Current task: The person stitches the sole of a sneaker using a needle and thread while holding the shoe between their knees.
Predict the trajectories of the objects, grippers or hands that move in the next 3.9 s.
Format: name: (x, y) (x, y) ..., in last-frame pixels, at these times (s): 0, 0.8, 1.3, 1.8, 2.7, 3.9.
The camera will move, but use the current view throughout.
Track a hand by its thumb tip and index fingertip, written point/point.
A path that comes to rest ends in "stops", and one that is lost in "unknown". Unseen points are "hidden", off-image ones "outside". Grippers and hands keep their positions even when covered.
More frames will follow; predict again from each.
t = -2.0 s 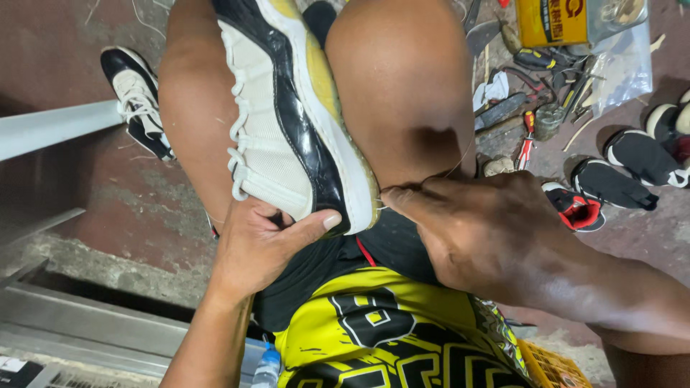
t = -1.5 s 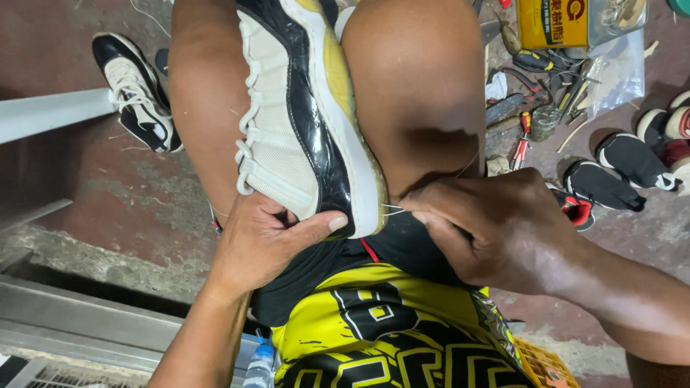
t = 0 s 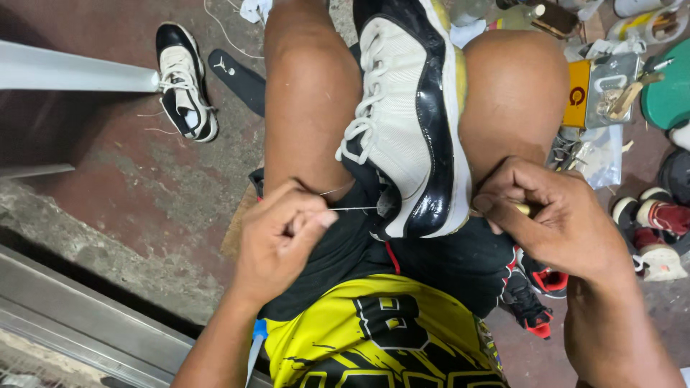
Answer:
white and black sneaker: (410, 119) (420, 111) (429, 112) (428, 113) (491, 86) (491, 86)
stitching awl: (507, 210) hidden hidden (469, 203) (533, 230) (542, 244)
white stitching thread: (354, 208) (473, 206) (531, 182) (466, 201) (468, 212) (483, 223)
left hand: (332, 214)/(323, 210) (355, 193)/(346, 209) (376, 184)/(404, 169) (363, 194)/(391, 182) (380, 186)/(378, 169) (448, 228)/(465, 182)
right hand: (489, 207)/(492, 206) (478, 212)/(494, 207) (468, 211)/(483, 207) (457, 222)/(499, 214) (499, 224)/(536, 230) (508, 248)/(513, 241)

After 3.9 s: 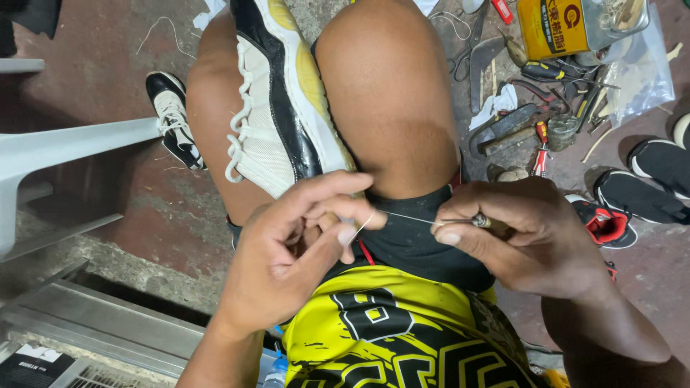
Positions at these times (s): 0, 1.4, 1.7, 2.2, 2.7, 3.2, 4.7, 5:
white and black sneaker: (280, 108) (280, 108) (271, 120) (280, 117) (281, 121) (292, 119) (314, 118) (344, 139)
stitching awl: (480, 221) hidden (430, 210) (393, 202) (400, 195) (443, 201) (408, 194) (445, 192)
white stitching thread: (401, 216) (391, 200) (392, 198) (262, 202) (258, 200) (396, 184) (447, 136) (488, 125)
left hand: (352, 232)/(360, 182) (344, 222)/(340, 189) (301, 185)/(302, 169) (240, 196)/(212, 233) (226, 196)/(221, 191) (295, 203)/(282, 213) (312, 219)/(299, 195) (306, 218)/(301, 189)
right hand: (445, 233)/(450, 224) (419, 210)/(402, 179) (393, 246)/(399, 179) (342, 230)/(363, 167) (348, 226)/(372, 152) (393, 246)/(406, 147) (373, 186)/(388, 203) (404, 191)/(411, 199)

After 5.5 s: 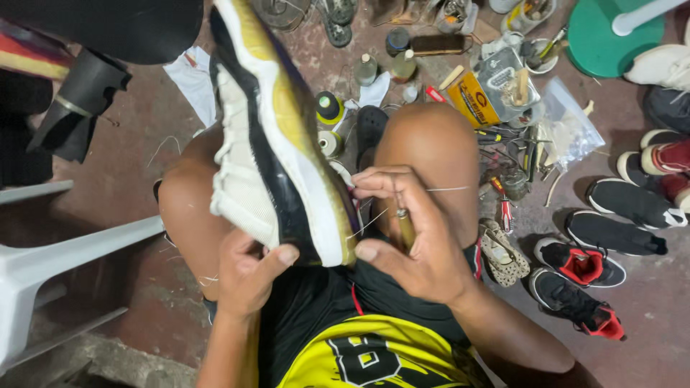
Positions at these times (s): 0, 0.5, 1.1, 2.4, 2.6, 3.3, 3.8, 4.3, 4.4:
white and black sneaker: (275, 145) (292, 140) (255, 186) (261, 185) (270, 174) (277, 171) (265, 180) (259, 178) (259, 177)
stitching awl: (402, 213) (397, 237) (339, 290) (348, 248) (355, 240) (356, 242) (347, 245) (370, 257) (371, 255)
white stitching thread: (372, 221) (365, 236) hidden (327, 221) (383, 202) (351, 246) (330, 276) (341, 256) (342, 255)
left hand: (292, 250)/(288, 237) (287, 243)/(304, 209) (260, 294)/(272, 260) (274, 268)/(286, 230) (284, 257)/(294, 225) (278, 258)/(293, 222) (261, 273)/(276, 235) (280, 269)/(280, 259) (280, 269)/(281, 254)
right hand: (358, 241)/(360, 182) (358, 245)/(358, 218) (294, 300)/(332, 293) (312, 265)/(344, 257) (323, 253)/(350, 245) (328, 254)/(351, 247) (319, 261)/(338, 251) (368, 259)/(354, 232) (367, 259)/(355, 236)

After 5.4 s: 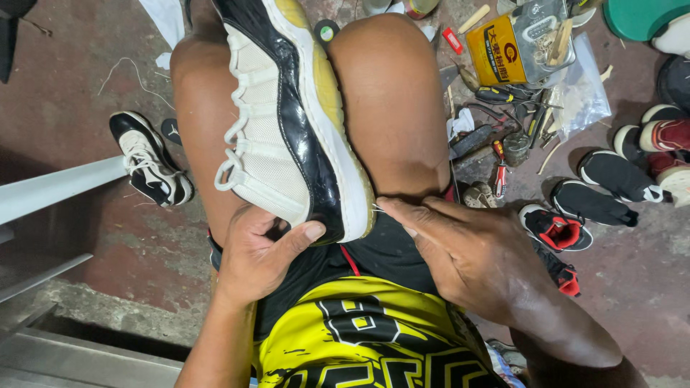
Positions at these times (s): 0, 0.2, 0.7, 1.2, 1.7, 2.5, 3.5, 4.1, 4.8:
white and black sneaker: (293, 124) (294, 123) (292, 124) (289, 130) (291, 133) (295, 133) (340, 132) (320, 127) (308, 133)
stitching awl: (388, 212) (388, 212) (386, 207) (384, 209) (388, 211) (378, 212) (456, 194) (442, 188) (423, 190)
white stitching thread: (376, 207) (379, 208) (378, 204) (379, 205) (379, 209) (375, 215) (231, 248) (240, 241) hidden
left hand: (317, 226)/(310, 213) (317, 228)/(310, 215) (315, 224)/(308, 210) (331, 236)/(316, 224) (326, 227)/(317, 230) (335, 234)/(327, 223) (156, 251)/(128, 240) (208, 127)/(178, 121) (301, 227)/(292, 222)
right hand: (419, 233)/(391, 199) (417, 232)/(387, 196) (414, 231)/(386, 194) (422, 233)/(395, 197) (414, 217)/(390, 199) (392, 217)/(401, 215) (425, 195)/(427, 195) (420, 191)/(424, 192) (404, 196)/(412, 197)

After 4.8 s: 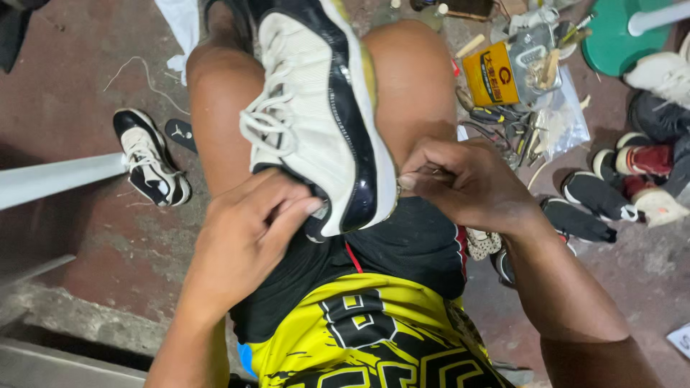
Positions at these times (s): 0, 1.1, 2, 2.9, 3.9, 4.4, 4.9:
white and black sneaker: (321, 116) (304, 120) (306, 130) (300, 130) (328, 92) stops
stitching awl: (426, 179) hidden (396, 188) hidden (511, 217) (422, 196) (420, 199)
white stitching thread: hidden (449, 146) (395, 187) (417, 182) (442, 204) (388, 188) (432, 141)
left hand: (311, 206)/(301, 203) (304, 200)/(317, 187) (302, 209)/(316, 188) (302, 200)/(293, 212) (397, 196)/(414, 162) (415, 220)/(420, 118) (416, 227)/(421, 121)
right hand: (408, 184)/(415, 185) (398, 197)/(409, 189) (388, 208)/(416, 189) (451, 183)/(503, 192) (486, 246)/(490, 240) (390, 200)/(394, 186) (626, 119)/(618, 109)

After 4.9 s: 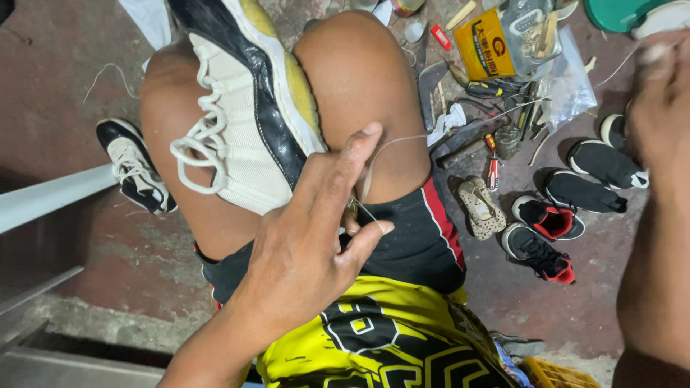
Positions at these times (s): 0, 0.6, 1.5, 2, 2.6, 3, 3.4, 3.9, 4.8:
white and black sneaker: (253, 116) (253, 116) (278, 137) (288, 138) (261, 165) (260, 175) (259, 177) (269, 133) (269, 136)
stitching awl: (393, 202) (392, 204) (358, 205) (364, 206) (357, 203) (346, 206) (353, 211) (375, 203) (445, 183)
white stitching thread: (394, 142) (395, 153) (370, 155) (370, 154) (358, 147) (354, 146) (356, 152) (371, 176) (392, 197)
left hand: (386, 235)/(369, 128) (343, 213)/(335, 169) (234, 218)/(234, 205) (209, 205)/(208, 194) (219, 220)/(220, 210) (236, 220)/(235, 211) (240, 216)/(239, 208) (265, 214)/(269, 213) (279, 224)/(277, 223)
right hand: (624, 85)/(614, 74) (410, 200)/(392, 173) (313, 247)/(329, 175) (319, 242)/(335, 178) (313, 240)/(333, 177) (307, 247)/(325, 179) (310, 246)/(327, 181) (345, 243)/(367, 151) (409, 192)/(411, 194)

